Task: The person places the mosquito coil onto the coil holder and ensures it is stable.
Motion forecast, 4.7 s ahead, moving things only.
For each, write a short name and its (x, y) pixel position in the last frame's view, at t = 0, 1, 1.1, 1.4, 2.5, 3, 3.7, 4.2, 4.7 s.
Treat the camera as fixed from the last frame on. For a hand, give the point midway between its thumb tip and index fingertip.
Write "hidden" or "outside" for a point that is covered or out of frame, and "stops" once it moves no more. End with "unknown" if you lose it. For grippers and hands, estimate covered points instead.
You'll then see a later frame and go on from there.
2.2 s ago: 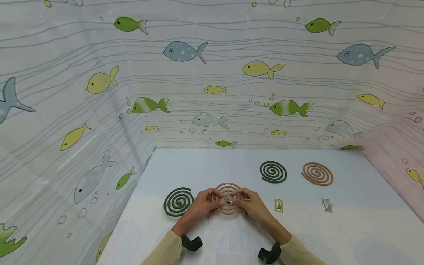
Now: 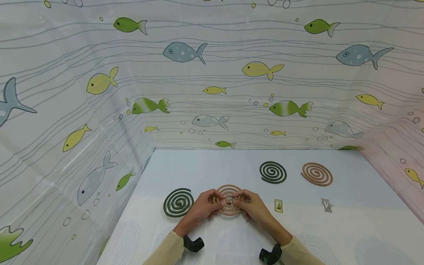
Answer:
left hand: (221, 203) (216, 197) (216, 196) (215, 194) (234, 184) (245, 178) (256, 173) stops
right hand: (230, 201) (236, 198) (237, 198) (239, 196) (261, 184) (271, 179) (281, 174) stops

